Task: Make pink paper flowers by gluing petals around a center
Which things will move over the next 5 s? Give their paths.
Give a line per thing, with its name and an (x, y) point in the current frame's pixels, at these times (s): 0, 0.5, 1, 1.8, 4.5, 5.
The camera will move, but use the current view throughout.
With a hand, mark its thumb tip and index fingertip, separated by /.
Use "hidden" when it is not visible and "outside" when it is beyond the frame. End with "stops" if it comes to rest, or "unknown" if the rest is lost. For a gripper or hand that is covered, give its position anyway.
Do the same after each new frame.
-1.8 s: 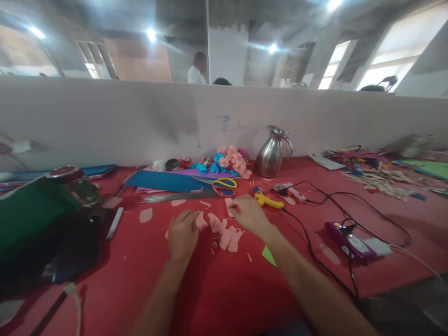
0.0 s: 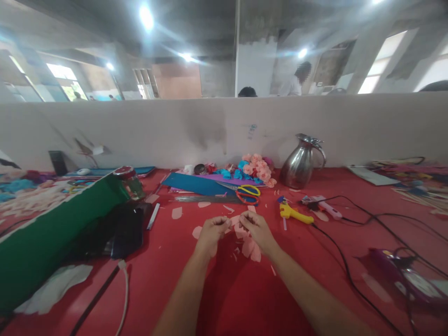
yellow hot glue gun: (293, 214) (293, 214) (293, 214) (293, 214) (279, 206) (239, 251)
pink paper petal: (235, 221) (237, 218) (239, 219) (236, 221) (223, 255) (220, 258)
left hand: (235, 220)/(232, 227) (235, 220)/(233, 220) (238, 222)/(236, 223) (235, 221)/(233, 227) (218, 254)/(217, 256) (217, 256)/(218, 259)
right hand: (240, 217)/(242, 224) (239, 218)/(237, 220) (240, 219)/(238, 220) (240, 219)/(238, 221) (276, 215)/(272, 212) (241, 261)/(230, 254)

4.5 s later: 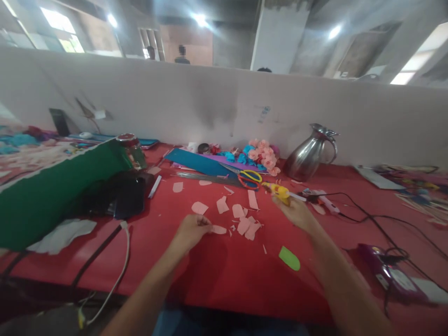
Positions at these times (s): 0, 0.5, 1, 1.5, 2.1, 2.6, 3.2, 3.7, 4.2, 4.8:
yellow hot glue gun: (279, 192) (235, 227) (230, 226) (233, 227) (239, 227) (233, 232) (231, 226) (236, 221) (277, 195) (289, 199)
pink paper petal: (218, 230) (214, 232) (212, 232) (215, 232) (217, 231) (214, 233) (214, 231) (217, 233) (209, 187) (237, 193)
left hand: (214, 228)/(212, 230) (212, 230)/(213, 233) (214, 231)/(213, 234) (215, 231)/(213, 234) (210, 230)/(212, 234) (212, 231)/(213, 234) (213, 231)/(212, 236) (213, 231)/(211, 236) (207, 190)/(203, 193) (233, 199)/(229, 200)
right hand: (274, 201)/(271, 198) (235, 236)/(226, 229) (230, 236)/(227, 235) (234, 238)/(224, 231) (239, 237)/(229, 226) (232, 241)/(223, 233) (231, 236)/(224, 229) (234, 229)/(228, 223) (285, 202)/(284, 194) (244, 195)/(239, 193)

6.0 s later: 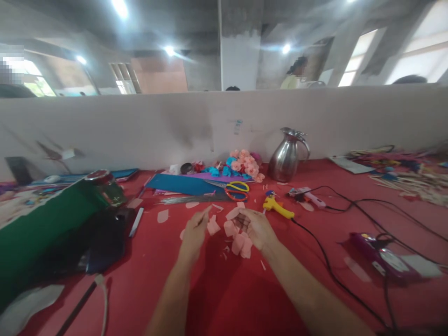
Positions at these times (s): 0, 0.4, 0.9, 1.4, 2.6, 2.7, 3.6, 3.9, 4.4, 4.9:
pink paper petal: (232, 214) (231, 214) (230, 217) (229, 218) (231, 221) (231, 221) (231, 220) (231, 219) (230, 222) (230, 223)
thin pink paper stick: (207, 211) (218, 215) (219, 221) (221, 222) (220, 226) (220, 226) (223, 224) (226, 224) stops
left hand: (211, 213)/(214, 208) (225, 225)/(226, 214) (226, 225)/(225, 223) (227, 225)/(224, 228) (226, 224)/(224, 230) (225, 222)/(223, 230) (225, 224)/(225, 228) stops
right hand: (239, 209)/(236, 212) (237, 210)/(234, 213) (234, 213)/(230, 219) (234, 214)/(232, 216) (234, 217)/(233, 218) (234, 217)/(233, 218) (235, 215)/(233, 216) (234, 216)/(233, 217) (235, 217)/(234, 217) (233, 221)/(233, 221)

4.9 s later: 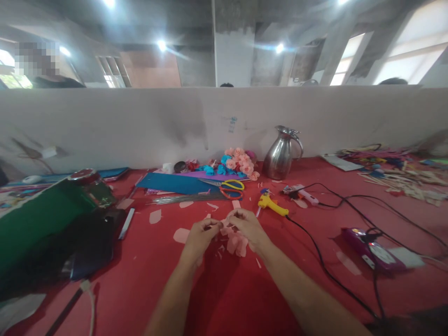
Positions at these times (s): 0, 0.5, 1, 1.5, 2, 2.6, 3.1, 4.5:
pink paper petal: (225, 222) (218, 210) (216, 210) (214, 213) stops
left hand: (223, 225)/(223, 229) (217, 218)/(216, 217) (215, 217)/(213, 215) (215, 218)/(214, 218) (215, 219)/(213, 218) (213, 218)/(211, 218) (216, 220)/(215, 220) (218, 220)/(217, 220)
right hand: (228, 220)/(228, 220) (214, 228)/(214, 224) (217, 223)/(217, 226) stops

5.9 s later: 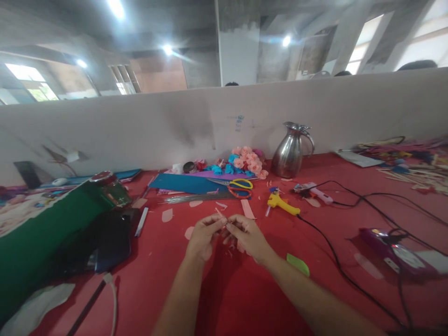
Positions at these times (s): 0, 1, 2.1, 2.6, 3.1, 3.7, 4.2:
pink paper petal: (221, 215) (223, 215) (218, 214) (219, 213) (204, 208) (181, 206) (216, 206)
thin pink paper stick: (225, 219) (226, 221) (222, 220) (222, 218) (209, 214) (187, 209) (219, 213)
left hand: (227, 220)/(225, 221) (224, 217)/(228, 214) (224, 218)/(224, 218) (229, 222)/(227, 224) (214, 214)/(213, 215) (197, 209)/(195, 208) (224, 219)/(225, 218)

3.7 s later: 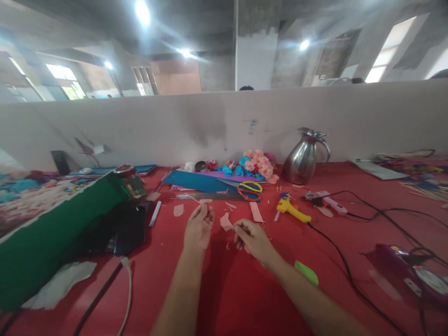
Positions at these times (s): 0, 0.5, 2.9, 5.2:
pink paper petal: (195, 201) (227, 204) (188, 201) (218, 208)
thin pink paper stick: (200, 204) (230, 211) (186, 205) (219, 214)
left hand: (210, 205)/(208, 204) (235, 217)/(235, 217) (190, 207)/(190, 209) (237, 219)/(233, 219)

